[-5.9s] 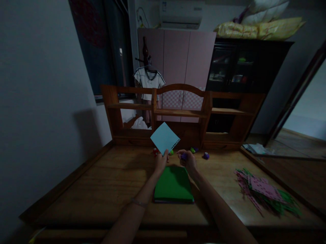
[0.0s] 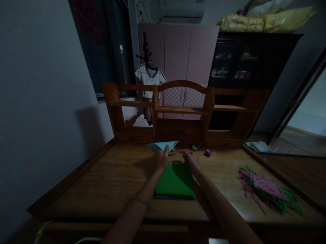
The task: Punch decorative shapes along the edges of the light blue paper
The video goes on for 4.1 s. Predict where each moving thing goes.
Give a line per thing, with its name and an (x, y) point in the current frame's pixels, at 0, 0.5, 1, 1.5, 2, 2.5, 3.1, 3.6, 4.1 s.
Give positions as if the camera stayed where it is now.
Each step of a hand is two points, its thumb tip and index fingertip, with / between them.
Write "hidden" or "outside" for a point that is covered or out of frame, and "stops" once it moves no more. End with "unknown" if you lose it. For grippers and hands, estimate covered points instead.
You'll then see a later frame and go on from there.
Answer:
left hand: (168, 146)/(175, 151) (168, 147)/(175, 152) (168, 147)/(175, 152) (170, 147)/(176, 152) (171, 147)/(174, 153) (172, 148)/(173, 158) stops

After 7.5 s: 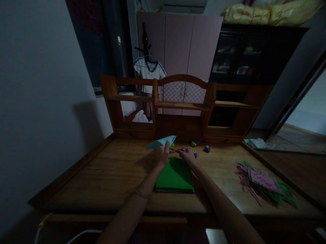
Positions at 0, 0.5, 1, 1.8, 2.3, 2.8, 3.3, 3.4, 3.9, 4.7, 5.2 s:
light blue paper sheet: (162, 142) (163, 142) (163, 142) (163, 142) (163, 141) (163, 141) (163, 141) (163, 141) (163, 141) (176, 137) (176, 136)
right hand: (178, 150)/(177, 152) (178, 151)/(177, 152) (177, 151)/(177, 153) (177, 150)/(177, 152) (177, 151)/(177, 152) (178, 151)/(177, 151) (177, 150)/(177, 151) (177, 150)/(177, 151) (179, 149)/(178, 151) (183, 144)/(186, 149) (186, 143)/(187, 150)

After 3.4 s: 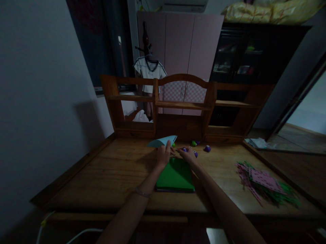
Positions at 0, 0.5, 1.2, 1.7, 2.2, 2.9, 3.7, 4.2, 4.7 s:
light blue paper sheet: (164, 141) (164, 141) (176, 137) (177, 136) (175, 135) (176, 135) (170, 131) stops
left hand: (169, 142)/(175, 151) (170, 142)/(174, 150) (175, 145)/(176, 145) (170, 141)/(172, 144) (166, 140)/(168, 143) (173, 145)/(175, 151) (165, 141)/(169, 147) stops
right hand: (178, 150)/(178, 151) (180, 149)/(179, 151) (184, 144)/(187, 148) (187, 143)/(188, 149) (184, 144)/(185, 149) (191, 139)/(183, 142) (179, 148)/(179, 146) (178, 152)/(176, 151) (204, 147)/(210, 141)

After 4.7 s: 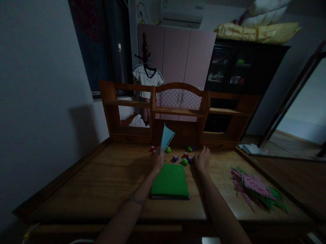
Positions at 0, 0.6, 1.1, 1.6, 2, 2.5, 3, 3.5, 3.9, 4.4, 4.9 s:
light blue paper sheet: (167, 137) (167, 137) (168, 137) (170, 137) (173, 139) (172, 140) (150, 137) stops
purple craft punch: hidden hidden (192, 140) (181, 151) (180, 152) (179, 153) (178, 154) (177, 156) (172, 159) (155, 197) (156, 187)
right hand: (199, 153)/(205, 147) (200, 156)/(199, 153) (191, 143)/(193, 140) (179, 153)/(181, 147) (178, 153)/(181, 150) (178, 153)/(178, 152) (177, 154)/(176, 154) (175, 155)/(175, 155) (173, 159)/(171, 160) (160, 200)/(152, 199) (162, 189)/(155, 189)

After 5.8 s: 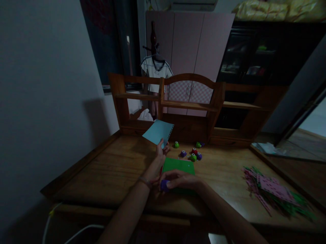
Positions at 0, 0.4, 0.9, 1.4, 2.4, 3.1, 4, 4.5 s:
light blue paper sheet: (158, 132) (157, 130) (179, 132) (183, 134) (187, 134) (186, 135) (188, 136) (189, 137)
purple craft punch: (165, 185) (174, 160) (188, 148) (186, 148) hidden (186, 150) stops
left hand: (164, 139)/(167, 143) (166, 138)/(168, 142) (181, 146)/(181, 148) (181, 146)/(182, 147) (181, 146)/(181, 150) (182, 148)/(181, 152) (182, 148)/(183, 149) (182, 148)/(183, 150)
right hand: (170, 188)/(162, 185) (179, 157)/(173, 158) (187, 149)/(186, 146) (186, 151)/(185, 147) unknown

